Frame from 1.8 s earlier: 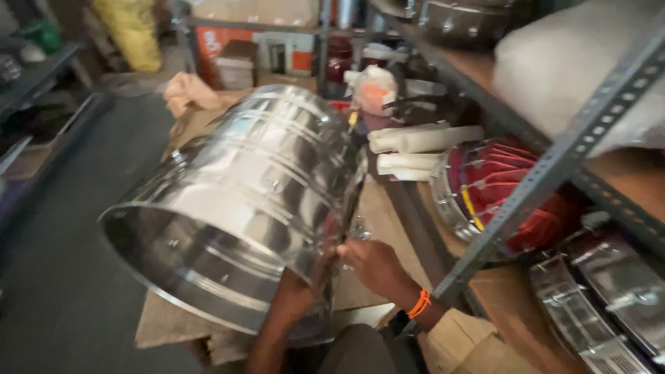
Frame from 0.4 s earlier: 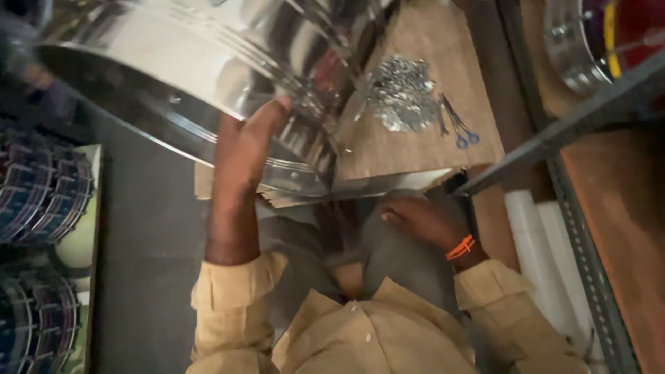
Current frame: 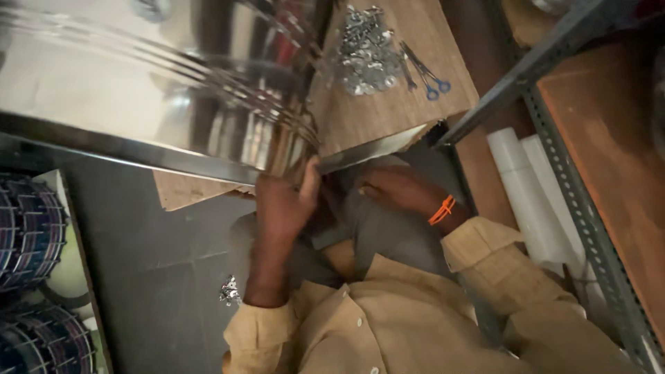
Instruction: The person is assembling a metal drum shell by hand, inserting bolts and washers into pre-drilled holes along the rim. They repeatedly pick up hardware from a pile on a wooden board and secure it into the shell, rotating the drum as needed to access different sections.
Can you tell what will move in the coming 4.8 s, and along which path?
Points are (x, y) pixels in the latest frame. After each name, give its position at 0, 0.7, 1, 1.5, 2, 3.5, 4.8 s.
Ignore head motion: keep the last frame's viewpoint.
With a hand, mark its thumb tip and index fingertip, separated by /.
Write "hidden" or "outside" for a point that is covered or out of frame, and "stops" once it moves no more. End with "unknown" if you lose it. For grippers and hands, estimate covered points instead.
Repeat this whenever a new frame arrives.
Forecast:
shiny steel drum shell: (177, 68) (176, 58) (161, 67) (187, 52) stops
left hand: (316, 166)/(297, 177) (304, 159)/(283, 133) (291, 203)/(273, 188) (286, 239)/(280, 219) (323, 236)/(321, 238) (364, 169)/(360, 162) (330, 276)/(331, 269)
right hand: (363, 191)/(360, 185) (396, 115)/(394, 107) (374, 77)/(360, 64) (382, 53)/(380, 46) (323, 231)/(320, 226) (325, 182)/(326, 170) (393, 118)/(389, 109)

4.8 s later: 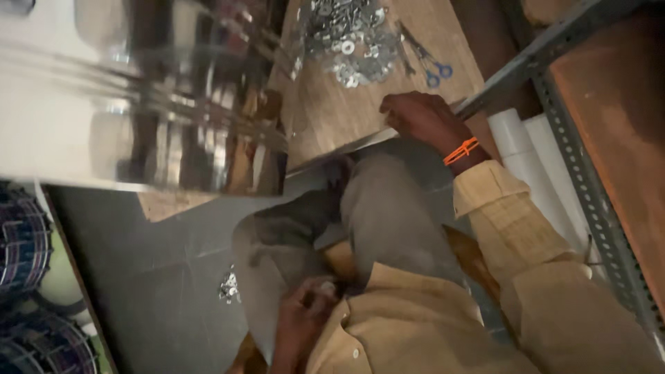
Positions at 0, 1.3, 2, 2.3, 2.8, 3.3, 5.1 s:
flat metal washer: (328, 288) (317, 252) (313, 253) (310, 253) hidden hidden (296, 226)
chrome lug bolt: hidden hidden hidden hidden hidden (334, 233) (319, 218)
left hand: (328, 289)/(330, 281) (318, 256)/(324, 250) (312, 253)/(318, 253) (313, 251)/(317, 258) (320, 251)/(320, 258) (331, 225)/(332, 229) (298, 238)/(305, 236)
right hand: (391, 116)/(386, 106) (367, 38)/(362, 28) (399, 62)/(393, 60) (364, 90)/(360, 77) (357, 82)/(359, 82) (332, 229)/(346, 226) (333, 213)/(332, 209)

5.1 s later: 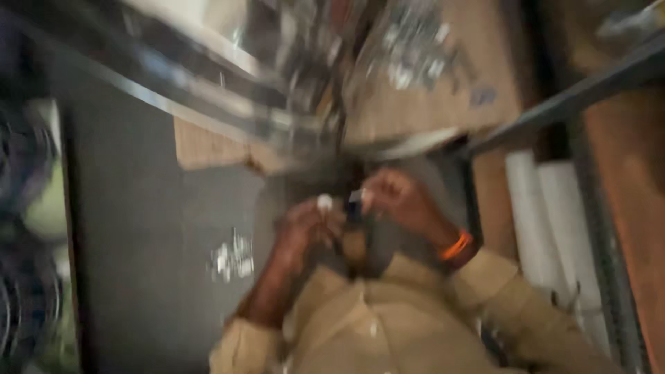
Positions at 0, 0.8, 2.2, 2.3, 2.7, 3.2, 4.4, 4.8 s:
flat metal washer: (325, 203) (349, 223) (342, 207) (344, 208) (348, 211) (344, 216) (413, 200) (424, 192)
chrome lug bolt: (356, 196) (385, 185) (349, 206) (351, 208) (353, 211) (351, 217) (412, 199) (422, 193)
left hand: (326, 214)/(332, 213) (351, 226)/(359, 221) (339, 212)/(348, 199) (338, 215)/(348, 200) (342, 215)/(343, 204) (338, 219)/(343, 208) (378, 63)/(383, 48) (375, 45)/(376, 38)
right hand: (371, 194)/(370, 190) (388, 177)/(389, 175) (363, 219)/(359, 210) (360, 218)/(361, 210) (360, 215)/(363, 208) (358, 224)/(353, 199) (423, 207)/(416, 189) (435, 199)/(429, 184)

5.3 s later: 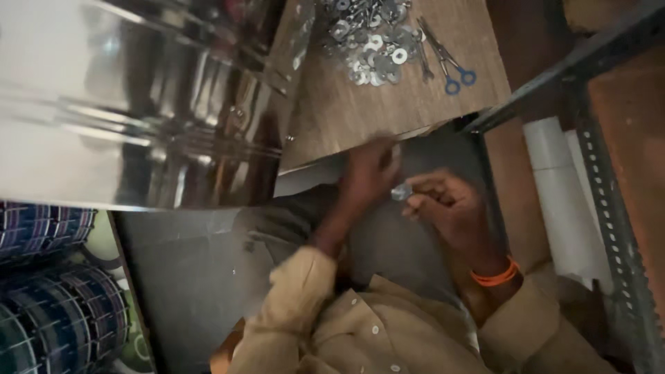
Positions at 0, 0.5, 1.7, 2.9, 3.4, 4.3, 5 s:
shiny steel drum shell: (140, 93) (140, 93) (156, 47) (146, 49) (131, 63) (151, 68) (146, 66)
flat metal washer: (401, 192) (263, 148) (238, 158) (234, 178) (233, 177) (247, 170) (240, 179)
chrome lug bolt: (403, 191) (265, 148) (245, 156) (244, 177) (241, 175) (253, 168) (249, 179)
left hand: (393, 160)/(392, 148) (225, 238)/(226, 233) (266, 119)/(273, 109) (254, 161)/(246, 130) (234, 185)/(228, 146) (249, 174)/(250, 152) (246, 174)/(251, 153)
right hand: (411, 201)/(408, 188) (281, 154)/(282, 140) (251, 164)/(249, 148) (253, 190)/(261, 170) (244, 183)/(259, 180) (253, 168)/(284, 190) (251, 187)/(267, 176)

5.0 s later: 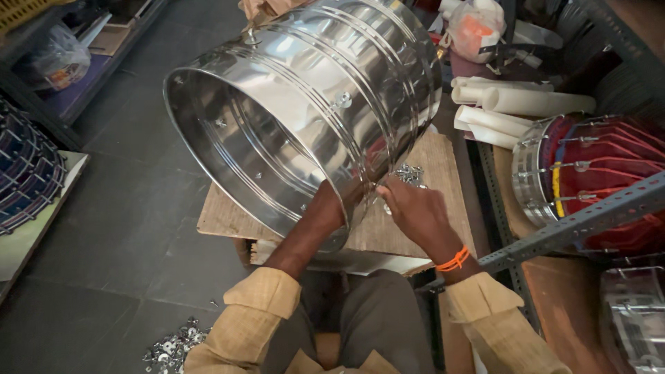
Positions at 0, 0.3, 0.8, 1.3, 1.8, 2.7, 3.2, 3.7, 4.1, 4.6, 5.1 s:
left hand: (366, 189)/(365, 182) (370, 193)/(374, 176) (369, 190)/(375, 174) (371, 192)/(378, 172) (374, 193)/(381, 170) (377, 179)/(378, 157) (379, 177)/(380, 153) (383, 174)/(379, 150) (357, 196)/(376, 182) (376, 223)/(367, 178) (369, 224)/(372, 182)
right hand: (381, 191)/(388, 191) (383, 198)/(396, 190) (384, 192)/(391, 188) (388, 187)/(398, 194) (389, 192)/(396, 182) (390, 189)/(399, 189) (389, 191)/(397, 192) (388, 190)/(395, 190) (392, 182)/(390, 202) (390, 197)/(392, 191) (388, 192)/(396, 192)

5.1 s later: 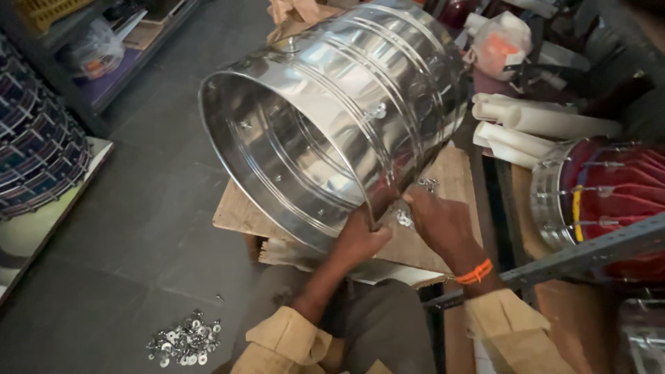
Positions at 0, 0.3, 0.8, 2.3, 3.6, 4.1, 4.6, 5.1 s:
chrome lug bolt: (404, 195) (401, 195) (402, 195) (403, 192) (402, 194) (400, 188) (393, 192) (390, 198)
left hand: (385, 227)/(391, 186) (384, 229)/(391, 187) (383, 225)/(385, 188) (383, 224)/(382, 211) (381, 228)/(377, 211) (378, 223)/(390, 183) (372, 227)/(359, 226) (367, 227)/(371, 195)
right hand: (406, 197)/(414, 197) (409, 199)/(412, 206) (404, 202)/(413, 199) (403, 200)/(414, 198) (403, 203)/(414, 195) (405, 190)/(402, 200) (397, 200)/(408, 198) (398, 203)/(400, 197)

